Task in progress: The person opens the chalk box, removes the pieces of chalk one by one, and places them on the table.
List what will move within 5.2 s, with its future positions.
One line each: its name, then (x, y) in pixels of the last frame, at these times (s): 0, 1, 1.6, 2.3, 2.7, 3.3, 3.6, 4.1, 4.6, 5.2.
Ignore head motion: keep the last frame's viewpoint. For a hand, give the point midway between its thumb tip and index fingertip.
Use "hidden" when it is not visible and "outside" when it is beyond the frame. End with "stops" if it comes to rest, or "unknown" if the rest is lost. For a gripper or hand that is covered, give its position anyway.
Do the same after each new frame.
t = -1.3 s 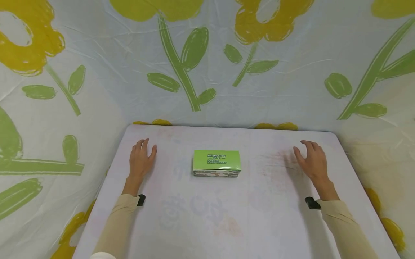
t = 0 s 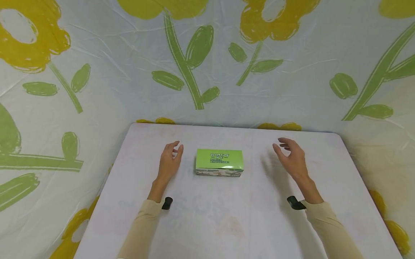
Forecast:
left hand: (188, 144) (210, 159) (215, 160) stops
right hand: (283, 143) (257, 146) (234, 161) (232, 162) (233, 161) (233, 161) (234, 161) (234, 159) (235, 158) (235, 155)

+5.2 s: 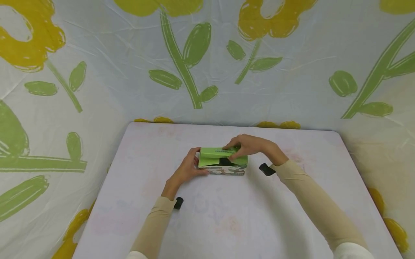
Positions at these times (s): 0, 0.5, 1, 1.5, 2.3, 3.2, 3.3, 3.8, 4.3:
right hand: (233, 154) (234, 154) (248, 148) (253, 153) (254, 146) (251, 140) (250, 141) stops

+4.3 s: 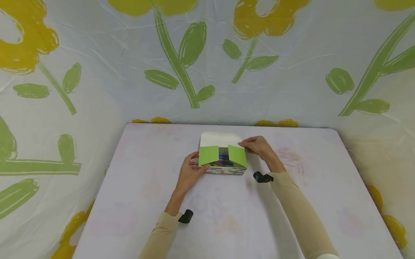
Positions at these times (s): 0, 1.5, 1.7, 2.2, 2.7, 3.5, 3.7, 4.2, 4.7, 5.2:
left hand: (210, 159) (208, 159) (208, 159) (204, 161) (201, 164) (202, 164) (202, 164) (212, 167) stops
right hand: (248, 143) (246, 160) (248, 160) (253, 163) (255, 166) (252, 166) (253, 166) (252, 164) (247, 168) (239, 158)

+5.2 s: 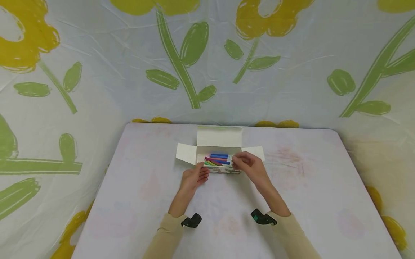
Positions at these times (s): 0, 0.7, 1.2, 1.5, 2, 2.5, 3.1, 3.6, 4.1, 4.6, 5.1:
brown chalk stick: (213, 162) (213, 162) (214, 162) (214, 162) (215, 161) (227, 155) (246, 146) (268, 143) (277, 153) (274, 160) (274, 160)
right hand: (240, 159) (224, 158) (222, 161) (221, 162) (220, 158) (230, 148) (253, 137) (276, 135) (286, 145) (284, 152) (284, 151)

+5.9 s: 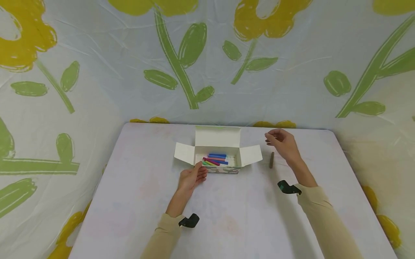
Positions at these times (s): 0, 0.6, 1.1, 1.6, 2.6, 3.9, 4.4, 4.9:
magenta chalk stick: (211, 161) (211, 161) (211, 161) (211, 161) (211, 161) (250, 140) (270, 142) (281, 151)
right hand: (274, 134) (246, 137) (227, 149) (216, 158) (215, 160) (258, 135) (278, 136) (290, 146)

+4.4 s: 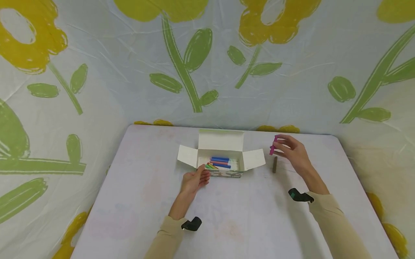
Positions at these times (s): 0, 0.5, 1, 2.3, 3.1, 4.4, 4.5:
magenta chalk stick: (274, 145) (284, 155) (283, 163) stops
right hand: (282, 140) (293, 150) (292, 158) (277, 143) (239, 150) (216, 166) (216, 166)

